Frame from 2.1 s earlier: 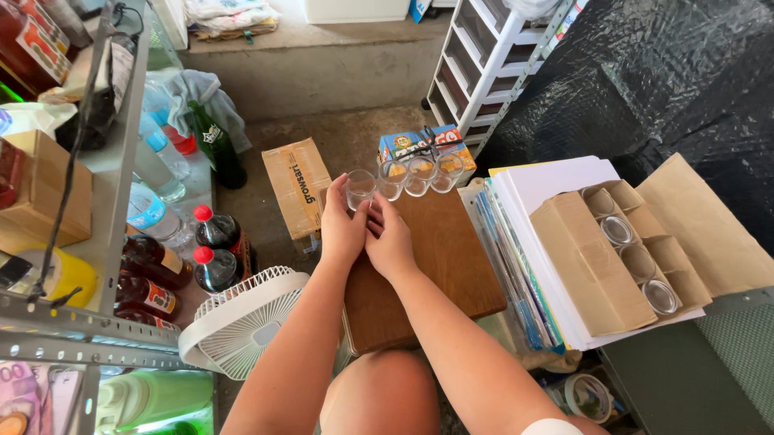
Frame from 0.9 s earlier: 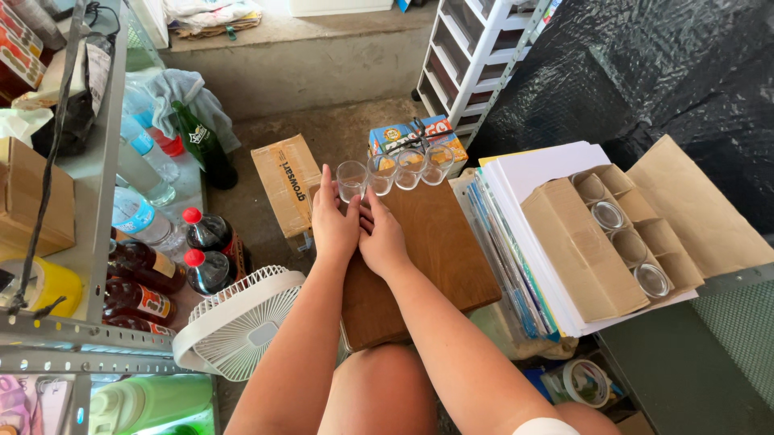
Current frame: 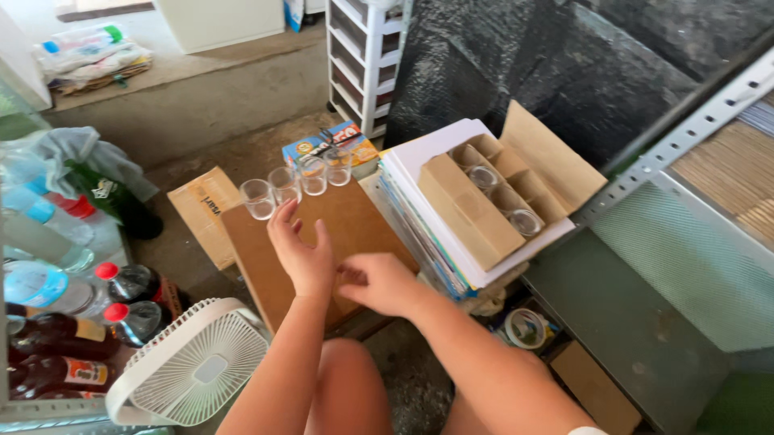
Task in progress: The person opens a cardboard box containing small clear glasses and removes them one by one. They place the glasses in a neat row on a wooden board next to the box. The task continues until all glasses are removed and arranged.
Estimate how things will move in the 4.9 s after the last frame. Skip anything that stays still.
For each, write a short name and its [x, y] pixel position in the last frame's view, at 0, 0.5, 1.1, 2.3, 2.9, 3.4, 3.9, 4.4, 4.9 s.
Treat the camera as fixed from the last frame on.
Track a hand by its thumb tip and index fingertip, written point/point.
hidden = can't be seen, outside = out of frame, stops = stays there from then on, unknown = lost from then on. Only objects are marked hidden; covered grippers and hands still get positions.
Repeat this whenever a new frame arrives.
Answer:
small clear glass: hidden hidden [507, 194] [385, 191] [346, 195] [345, 187] stops
left hand: [319, 223]/[293, 203] [489, 201]/[483, 196] [494, 204]/[484, 191] [373, 201]/[366, 182] [338, 197]/[334, 189] [339, 190]/[332, 183] [343, 197]/[326, 186] [365, 218]/[339, 207] [499, 215]/[495, 198]
right hand: [339, 291]/[337, 270] [503, 203]/[502, 177] [501, 211]/[507, 189] [385, 214]/[398, 163] [344, 211]/[359, 181] [345, 201]/[358, 174] [343, 208]/[365, 179] [373, 227]/[377, 204] [521, 221]/[511, 195]

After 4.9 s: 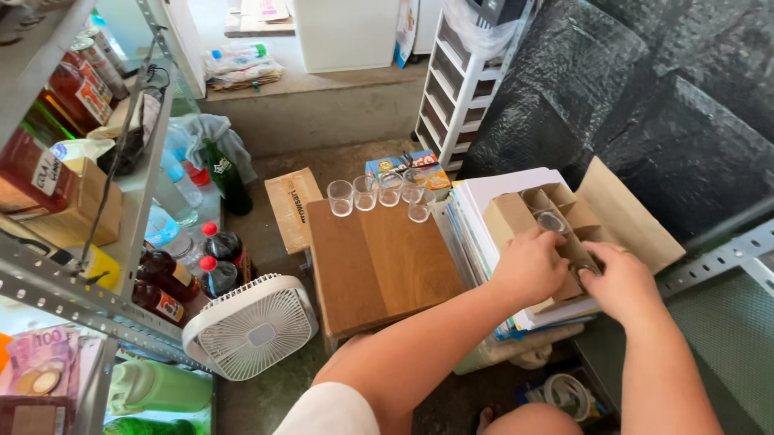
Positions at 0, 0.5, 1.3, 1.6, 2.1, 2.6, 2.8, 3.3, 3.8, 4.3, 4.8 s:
small clear glass: [585, 273] [584, 269] [594, 266] [621, 239] [515, 207] [403, 223] [393, 222] [392, 209] stops
left hand: [563, 259]/[563, 242] [573, 271]/[570, 260] [575, 265]/[573, 262] [588, 239]/[584, 237] [509, 195]/[504, 203] [414, 233]/[392, 214] [404, 232]/[383, 212] [400, 219]/[381, 200] [400, 220]/[380, 210] [400, 223]/[382, 211] [390, 227]/[378, 215]
right hand: [586, 273]/[580, 246] [576, 286]/[583, 255] [583, 282]/[592, 256] [599, 252]/[623, 224] [500, 228]/[537, 205] [396, 243]/[420, 227] [388, 248]/[408, 225] [386, 240]/[407, 212] [387, 241]/[408, 210] [387, 242]/[409, 211] [397, 248]/[402, 236]

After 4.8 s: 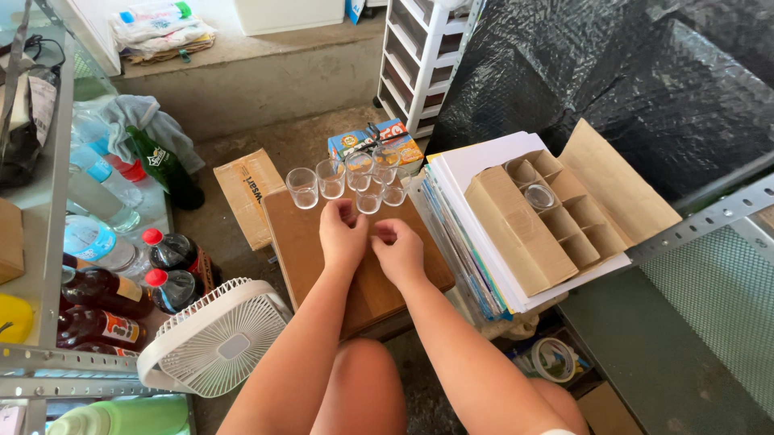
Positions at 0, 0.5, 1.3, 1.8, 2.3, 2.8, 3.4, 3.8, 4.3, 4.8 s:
small clear glass: [539, 196] [539, 196] [536, 188] [544, 178] [533, 162] [413, 211] [336, 213] [338, 207] [338, 205] [341, 201]
left hand: [363, 217]/[348, 205] [457, 209]/[453, 197] [529, 215]/[525, 189] [527, 215]/[522, 191] [518, 172]/[512, 169] [403, 215]/[378, 191] [348, 227]/[319, 198] [347, 219]/[321, 198] [349, 216]/[322, 195] [346, 226]/[316, 212]
right hand: [373, 239]/[377, 225] [527, 186]/[537, 173] [533, 208]/[541, 187] [530, 194]/[547, 174] [539, 183]/[559, 142] [408, 229]/[424, 206] [339, 246]/[353, 211] [342, 242]/[354, 207] [342, 244]/[356, 206] [360, 242]/[365, 228]

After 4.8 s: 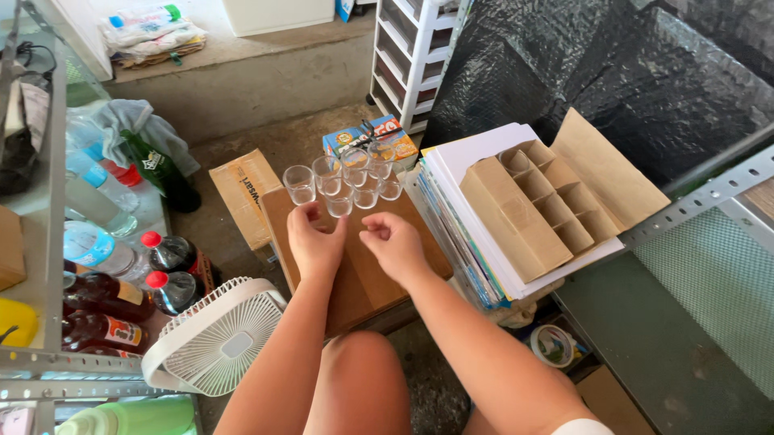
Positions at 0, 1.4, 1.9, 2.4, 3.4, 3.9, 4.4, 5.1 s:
small clear glass: hidden [515, 155] [514, 150] [516, 142] [309, 215] stops
left hand: [345, 220]/[315, 207] [509, 169]/[501, 149] [507, 166]/[498, 146] [513, 174]/[499, 140] [317, 232]/[296, 215] [315, 224]/[291, 212] [318, 232]/[292, 210] [319, 235]/[289, 210]
right hand: [359, 235]/[364, 222] [510, 170]/[514, 144] [505, 163]/[521, 143] [504, 156]/[533, 120] [311, 233]/[332, 200] [313, 232]/[326, 206] [320, 237]/[324, 209] [320, 236]/[323, 218]

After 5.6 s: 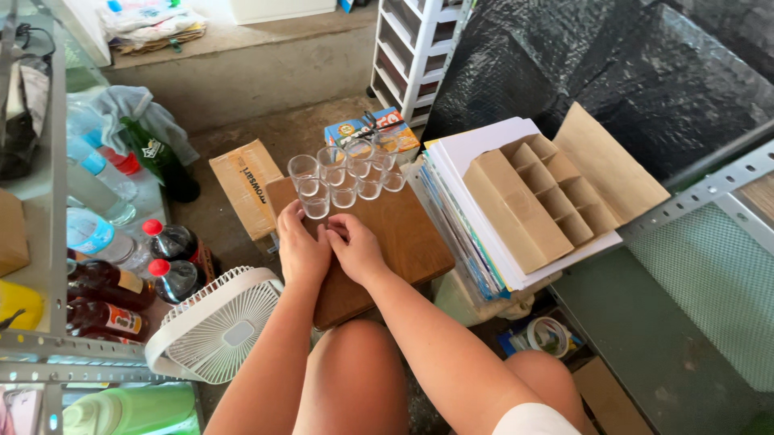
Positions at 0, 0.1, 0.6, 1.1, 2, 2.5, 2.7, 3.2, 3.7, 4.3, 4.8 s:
left hand: [322, 231]/[298, 203] [318, 230]/[296, 205] [310, 224]/[293, 203] [533, 225]/[501, 198] [545, 228]/[503, 202] [549, 183]/[513, 154] [539, 176]/[513, 149] [535, 171]/[510, 151] [500, 184]/[467, 151] [436, 230]/[438, 203] [444, 243]/[449, 218]
right hand: [329, 232]/[331, 220] [334, 239]/[336, 224] [547, 219]/[560, 207] [541, 252]/[578, 236] [539, 249]/[575, 229] [549, 248]/[575, 222] [547, 247]/[568, 222] [544, 246]/[581, 218] [525, 264]/[580, 213] [558, 245]/[564, 220] [555, 246]/[567, 221]

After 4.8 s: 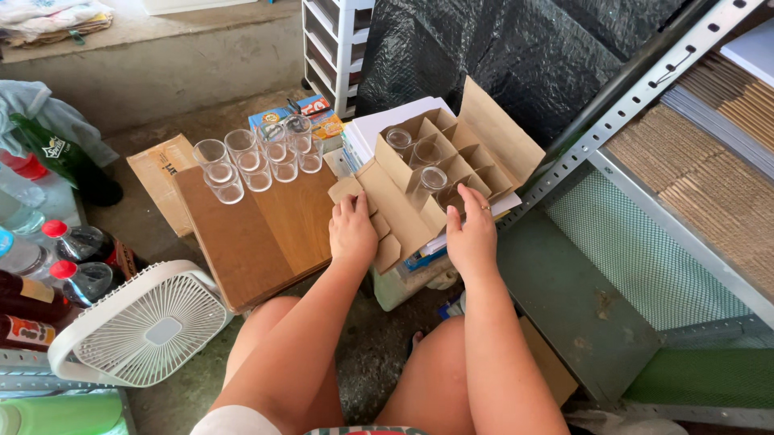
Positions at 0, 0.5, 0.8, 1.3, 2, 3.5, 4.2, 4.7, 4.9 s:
small clear glass: hidden [457, 207] [457, 207] [462, 205] [425, 157] [301, 174] [305, 181] stops
left hand: [358, 219]/[361, 195] [412, 199]/[415, 193] [444, 216]/[437, 208] [447, 217]/[438, 202] [413, 167]/[413, 132] [302, 182]/[294, 174] [310, 214]/[308, 206] [394, 171]/[389, 158] [420, 168]/[415, 175]
right hand: [451, 210]/[459, 186] [449, 217]/[460, 189] [448, 219]/[461, 192] [444, 220]/[456, 193] [419, 176]/[444, 137] [301, 189]/[324, 172] [308, 216]/[304, 204] [390, 180]/[391, 158] [420, 189]/[445, 163]

